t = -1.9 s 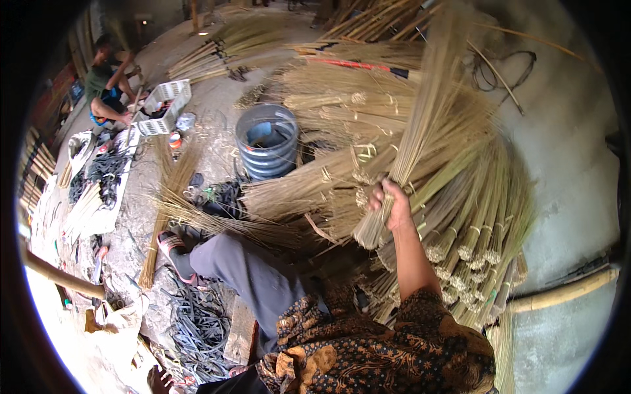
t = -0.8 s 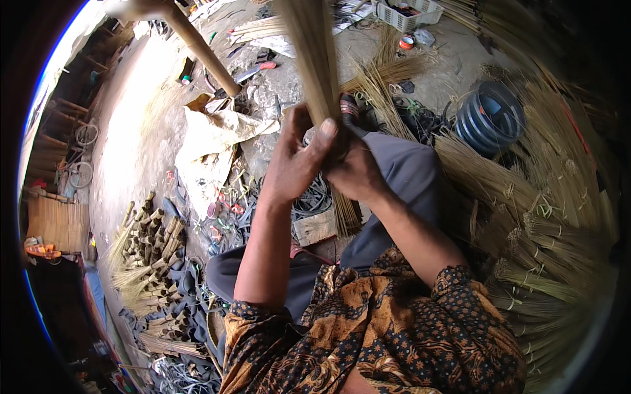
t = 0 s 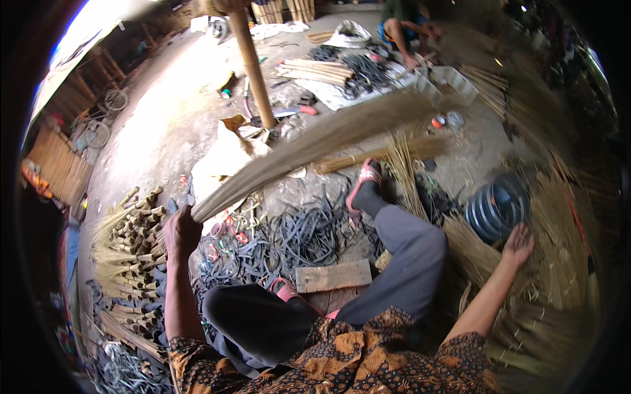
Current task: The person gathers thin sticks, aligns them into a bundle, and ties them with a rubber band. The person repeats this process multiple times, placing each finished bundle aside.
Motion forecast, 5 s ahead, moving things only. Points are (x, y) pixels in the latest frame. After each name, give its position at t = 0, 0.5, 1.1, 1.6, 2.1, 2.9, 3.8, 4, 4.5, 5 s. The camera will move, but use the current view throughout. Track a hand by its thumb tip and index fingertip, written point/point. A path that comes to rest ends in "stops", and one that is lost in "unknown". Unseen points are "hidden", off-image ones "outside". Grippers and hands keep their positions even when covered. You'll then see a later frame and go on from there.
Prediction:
tan stick bundle: (306, 150) (301, 165) (333, 215) (337, 221) (337, 223) (329, 223) (328, 219) (328, 210) (321, 179) (404, 167)
thin tan stick bunch: hidden hidden hidden hidden hidden (349, 222) (373, 208) (456, 175) (417, 187) (417, 187)
left hand: (196, 217)/(192, 213) (320, 228)/(316, 234) (344, 267)/(342, 267) (340, 260)/(342, 262) (339, 262)/(342, 264) (336, 261)/(341, 265) (337, 263)/(331, 267) (338, 259)/(330, 263) (334, 244)/(325, 250) (371, 264)/(366, 242)
right hand: (534, 236)/(527, 231) (337, 228)/(336, 229) (335, 256)/(339, 264) (337, 253)/(339, 254) (338, 255)/(347, 255) (344, 253)/(342, 256) (368, 221)/(374, 230) (445, 195)/(446, 200) (442, 238)/(451, 235) (373, 182)/(366, 184)

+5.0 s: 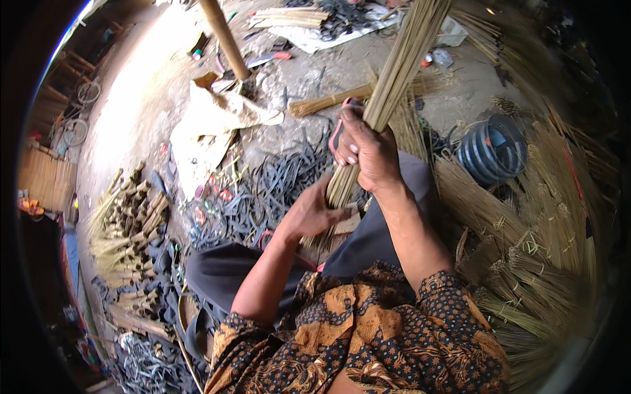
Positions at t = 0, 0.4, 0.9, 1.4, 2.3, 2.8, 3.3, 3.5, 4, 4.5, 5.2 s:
tan stick bundle: (385, 98) (327, 112) (286, 119) (329, 98) (373, 70) (361, 80) (241, 108) (226, 119) (229, 118) (266, 110) (266, 105)
black rubber strip: hidden hidden hidden hidden hidden hidden hidden hidden (308, 188) (247, 161) (259, 175)
left hand: (355, 210)/(349, 186) (336, 199)/(332, 191) (338, 193)/(331, 175) (350, 198)/(348, 188) (354, 202)/(346, 199) (330, 198)/(322, 186) (247, 160)/(240, 160) (231, 165)/(225, 160) (226, 166)/(219, 170) (244, 169)/(235, 170) (254, 182)/(244, 173)
right hand: (347, 115)/(340, 119) (297, 158)/(291, 151) (298, 177)/(295, 173) (313, 175)/(314, 170) (330, 145)/(327, 146) (321, 137)/(313, 140) (323, 181)/(327, 187) (316, 189)/(321, 192) (302, 178)/(305, 178) (264, 170)/(262, 173) (281, 188)/(283, 193)

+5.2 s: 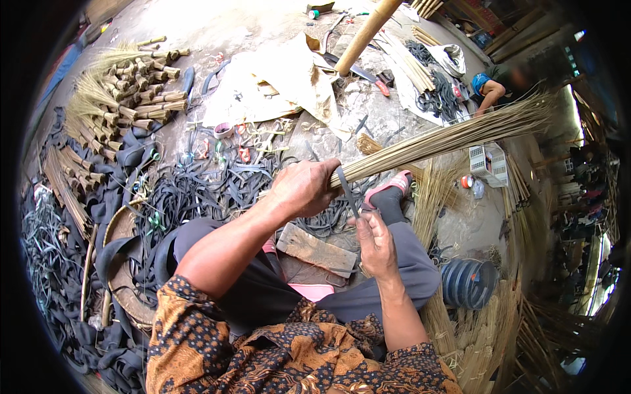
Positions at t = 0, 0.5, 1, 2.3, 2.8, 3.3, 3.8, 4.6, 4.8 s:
tan stick bundle: (409, 151) (428, 204) (405, 178) (415, 177) (404, 166) (423, 167) (424, 157) (432, 174) (430, 179)
black rubber strip: (347, 191) (361, 222) (346, 193) (351, 198) (347, 187) (359, 198) (356, 202) (364, 203) (366, 205)
left hand: (338, 193)/(332, 176) (364, 253)/(359, 246) (336, 203)/(334, 198) (344, 208)/(336, 197) (339, 195)/(336, 178) (349, 216)/(338, 203) (360, 232)/(353, 225) (361, 233)/(362, 214) (364, 227)/(357, 203)
right hand: (359, 220)/(353, 222) (366, 207)/(362, 202) (348, 186)/(351, 192) (366, 202)/(365, 203) (353, 198)/(346, 204) (369, 217)/(361, 220) (368, 212)/(358, 196) (376, 210)/(363, 200) (378, 205)/(365, 200)

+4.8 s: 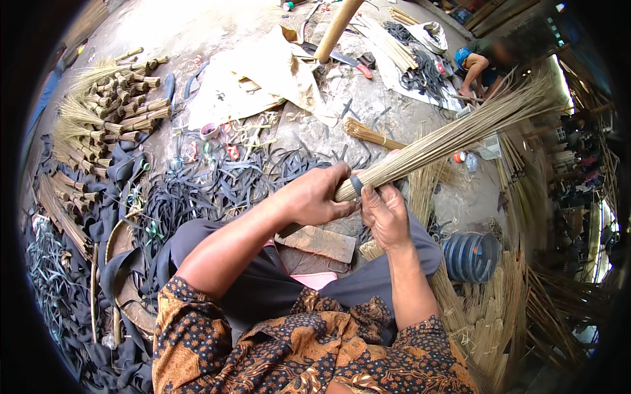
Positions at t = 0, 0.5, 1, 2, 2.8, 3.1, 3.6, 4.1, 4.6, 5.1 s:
tan stick bundle: (419, 154) (416, 147) (406, 123) (410, 166) (394, 82) (396, 88) (331, 81) (377, 120) (298, 133) (85, 93)
black rubber strip: (356, 186) (354, 176) (351, 179) (355, 183) (346, 150) (344, 153) (337, 180) (372, 212) (207, 156) (129, 131)
left hand: (357, 209)/(347, 186) (352, 188)/(334, 176) (350, 164)/(332, 175) (357, 197)/(340, 184) (353, 156)/(339, 147) (352, 161)/(343, 154) (367, 136)/(350, 133) (391, 139)/(373, 153) (309, 212)/(303, 213) (100, 113)/(101, 127)
right hand: (368, 185)/(354, 181) (367, 184)/(362, 195) (375, 227)/(370, 233) (367, 188)/(372, 184) (358, 169)/(364, 161) (362, 164)/(369, 156) (316, 208)/(325, 205) (348, 237)/(342, 205) (354, 227)/(349, 225) (354, 230)/(352, 230)

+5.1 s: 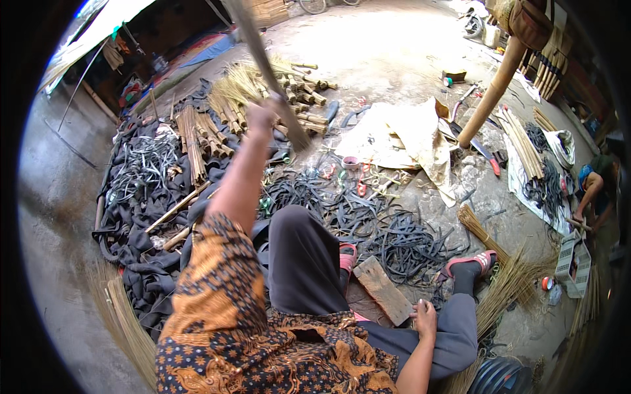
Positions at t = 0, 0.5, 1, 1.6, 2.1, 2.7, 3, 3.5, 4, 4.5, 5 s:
tan stick bundle: (268, 77) (215, 102) hidden hidden hidden hidden hidden hidden hidden hidden hidden
thin tan stick bunch: (498, 295) (498, 295) (498, 295) (480, 322) (484, 317) (482, 320) (485, 321) (468, 351) stops
greenish stick bundle: hidden hidden hidden hidden hidden hidden hidden outside outside hidden (540, 290)
left hand: (274, 97)/(270, 107) (341, 137)/(340, 141) (362, 160)/(358, 161) (350, 163)/(344, 164) (350, 166)/(344, 167) (355, 168)/(348, 167) (357, 168)/(351, 168) (395, 179)/(391, 181) (401, 180)/(398, 182) (444, 208)/(440, 206) (555, 274)/(554, 260)
right hand: (420, 302)/(418, 302) (467, 313)/(467, 308) (455, 369)/(453, 376) (438, 333)/(453, 351) (442, 344)/(448, 350) (443, 346)/(448, 352) (450, 345)/(458, 356) outside outside outside (446, 317)/(467, 321)

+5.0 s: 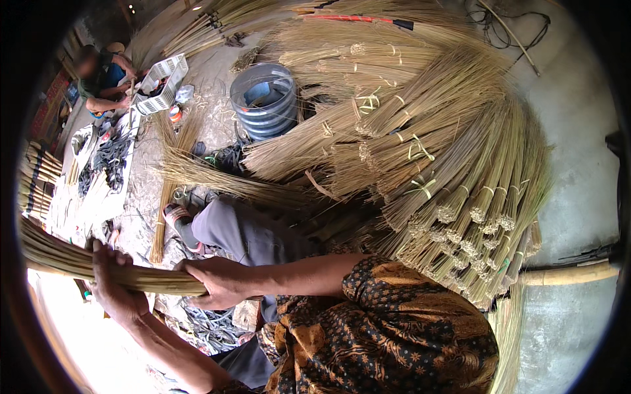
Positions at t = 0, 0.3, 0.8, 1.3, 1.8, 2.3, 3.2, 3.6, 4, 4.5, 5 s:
greenish stick bundle: (104, 270) (101, 291) (127, 227) (159, 234) (116, 330) (182, 271) (188, 274) (189, 284) (189, 285) (145, 293) (139, 268)
thin greenish stick bunch: hidden hidden hidden hidden hidden hidden hidden (202, 259) (171, 230) (223, 182) hidden
left hand: (93, 245)/(94, 234) (79, 266)/(90, 270) (162, 279)/(129, 252) (166, 338)/(160, 337) (169, 352)/(177, 358) (244, 278)/(250, 281) (234, 285)/(239, 281) (235, 287)/(238, 285) (233, 288)/(236, 293) (199, 303)/(204, 310) (225, 293)/(225, 293)
right hand: (195, 298)/(184, 275) (196, 312)/(182, 293) (139, 263)/(133, 246) (238, 77)/(235, 84) (176, 268)/(174, 261) (228, 289)/(242, 285) (227, 282)/(234, 273) (230, 278)/(235, 274) (193, 253)/(198, 250) (271, 201)/(274, 194) (134, 235)/(133, 231)

